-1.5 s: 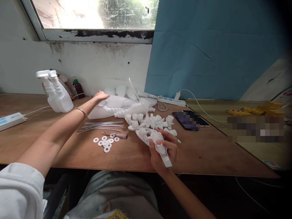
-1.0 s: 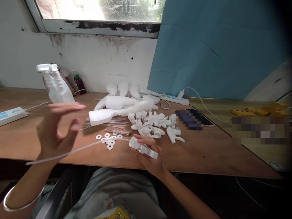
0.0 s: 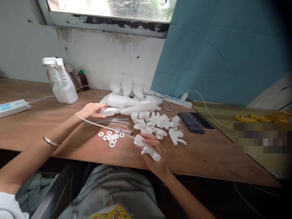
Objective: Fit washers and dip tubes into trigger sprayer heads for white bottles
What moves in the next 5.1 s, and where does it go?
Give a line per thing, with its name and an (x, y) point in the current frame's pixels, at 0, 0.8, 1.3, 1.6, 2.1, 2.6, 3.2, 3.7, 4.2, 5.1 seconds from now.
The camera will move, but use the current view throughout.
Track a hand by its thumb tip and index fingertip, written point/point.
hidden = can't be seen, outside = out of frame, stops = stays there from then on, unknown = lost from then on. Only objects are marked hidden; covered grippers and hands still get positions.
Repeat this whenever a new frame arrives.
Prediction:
white trigger sprayer head: (147, 148) (147, 148) (147, 148) (147, 148) (140, 151) (135, 150) (134, 122) (128, 127) (127, 122) (132, 130)
thin translucent dip tube: (104, 127) (105, 127) (106, 127) (106, 127) (89, 138) (81, 138) (101, 112) (97, 113) (94, 112) (101, 110)
left hand: (106, 116)/(107, 109) (105, 102)/(105, 100) (105, 103)/(106, 98) (104, 98)/(105, 92) (112, 144)/(121, 141) (116, 149)/(125, 151) (123, 116)/(124, 119) (119, 118)/(122, 120) (116, 115)/(119, 117) (124, 125)/(129, 121)
right hand: (140, 148)/(142, 143) (140, 148)/(143, 143) (140, 148)/(142, 143) (140, 148)/(142, 143) (134, 154)/(136, 145) (128, 156)/(130, 149) (126, 121)/(128, 119) (126, 126)/(123, 124) (131, 126)/(124, 120) (124, 125)/(127, 123)

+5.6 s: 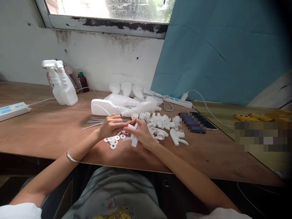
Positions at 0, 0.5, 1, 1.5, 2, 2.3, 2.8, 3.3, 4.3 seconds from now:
white trigger sprayer head: (134, 133) (134, 132) (135, 132) (134, 131) (134, 129) (133, 128) (135, 125) (136, 127) (140, 130)
thin translucent dip tube: (106, 111) (108, 111) (105, 112) (105, 113) (103, 112) (93, 110) (100, 113) hidden hidden
left hand: (126, 128)/(129, 125) (126, 127)/(130, 126) (126, 127)/(131, 125) (125, 126)/(130, 126) (125, 125)/(130, 126) (117, 118)/(122, 117) (122, 121)/(129, 117) (126, 125)/(130, 120) (105, 125)/(103, 126)
right hand: (125, 129)/(130, 126) (124, 129)/(130, 126) (124, 129)/(130, 126) (125, 130)/(130, 125) (126, 129)/(130, 125) (128, 129)/(128, 126) (130, 123)/(131, 121) (130, 123)/(129, 125) (133, 122)/(137, 128)

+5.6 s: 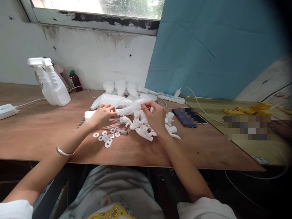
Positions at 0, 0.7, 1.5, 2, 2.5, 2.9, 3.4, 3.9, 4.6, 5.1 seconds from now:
white trigger sprayer head: (152, 110) (162, 106) (160, 106) (158, 106) (157, 107) (156, 107) (156, 107) (156, 107) (155, 107) hidden
white plastic bottle: (97, 115) (97, 115) (97, 115) (105, 114) (105, 114) (106, 111) (108, 108) (106, 109) stops
left hand: (117, 120)/(116, 118) (126, 119)/(124, 115) (134, 116)/(133, 112) (106, 118)/(106, 108) (101, 120)/(106, 109) (104, 116)/(106, 109) (106, 109)/(107, 103) (104, 105)/(107, 99) (107, 107)/(108, 97) (106, 107)/(106, 99)
right hand: (143, 104)/(141, 108) (154, 99)/(150, 103) (152, 100)/(150, 104) (151, 101)/(148, 105) (150, 101)/(147, 105) (149, 102)/(146, 105) (149, 102)/(146, 106) (148, 102)/(146, 106) (148, 102)/(146, 106) (138, 101)/(137, 101)

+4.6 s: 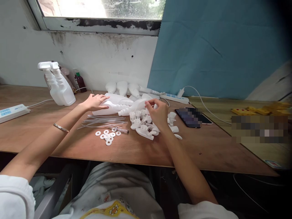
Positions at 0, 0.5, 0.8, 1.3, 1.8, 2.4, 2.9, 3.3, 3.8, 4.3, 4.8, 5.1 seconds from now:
white trigger sprayer head: (155, 106) hidden hidden hidden hidden hidden (121, 115) (122, 133) (121, 159) stops
white plastic bottle: (107, 109) (105, 108) (103, 108) (102, 107) (103, 106) (101, 106) (101, 106) (101, 106) (101, 106) (109, 110) stops
white plastic bottle: (118, 100) (118, 100) (118, 100) (115, 99) (115, 94) (105, 82) (85, 91) (73, 100) (81, 111) stops
left hand: (109, 107)/(109, 97) (108, 107)/(108, 99) (107, 106)/(106, 101) (106, 107)/(105, 102) (105, 108)/(106, 101) (105, 102)/(95, 86) (86, 97)/(88, 89) (77, 100)/(65, 95) (83, 105)/(79, 108) (106, 115)/(107, 107) (109, 113)/(110, 106) (120, 118)/(117, 116)
right hand: (147, 102)/(146, 105) (138, 100)/(137, 101) (127, 100)/(125, 97) (125, 102)/(127, 100) (126, 101)/(128, 94) (117, 98)/(124, 99) (104, 105)/(109, 102) (108, 122)/(109, 122) (105, 151)/(104, 149) stops

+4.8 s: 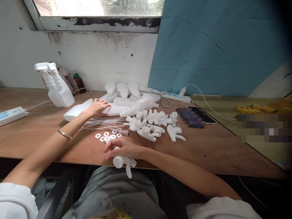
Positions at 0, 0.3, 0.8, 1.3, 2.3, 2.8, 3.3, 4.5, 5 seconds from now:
white trigger sprayer head: (124, 163) (124, 163) (124, 163) (124, 163) (124, 159) (117, 140) (83, 119) (66, 118) (92, 133)
left hand: (109, 114)/(110, 107) (120, 119)/(117, 117) (127, 121)/(124, 121) (133, 122)/(131, 121) (131, 123)/(132, 119) (114, 137)/(115, 124) (89, 121)/(86, 108) (74, 121)/(69, 106) (98, 136)/(101, 129)
right hand: (108, 156)/(105, 153) (107, 156)/(105, 154) (107, 157)/(105, 154) (107, 157)/(104, 155) (108, 152)/(106, 150) (115, 122)/(115, 125) (108, 124)/(107, 120) (99, 128)/(93, 125) (120, 133)/(120, 135)

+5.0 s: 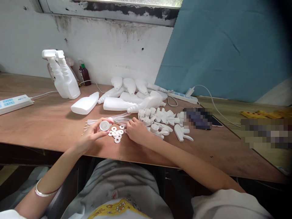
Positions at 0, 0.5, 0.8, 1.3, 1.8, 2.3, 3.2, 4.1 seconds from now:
white trigger sprayer head: (104, 127) (108, 129) (110, 130) (115, 134) (116, 135) stops
small clear-handled screwdriver: (127, 122) (130, 117) (135, 125) (142, 136) (131, 143) (131, 143) (133, 138) (131, 145)
right hand: (128, 129)/(128, 131) (134, 121)/(131, 120) (138, 128)/(138, 127) (142, 139)/(145, 135) (132, 147)/(132, 149) (129, 144)/(134, 150) (130, 139)/(138, 141) (130, 147)/(137, 159)

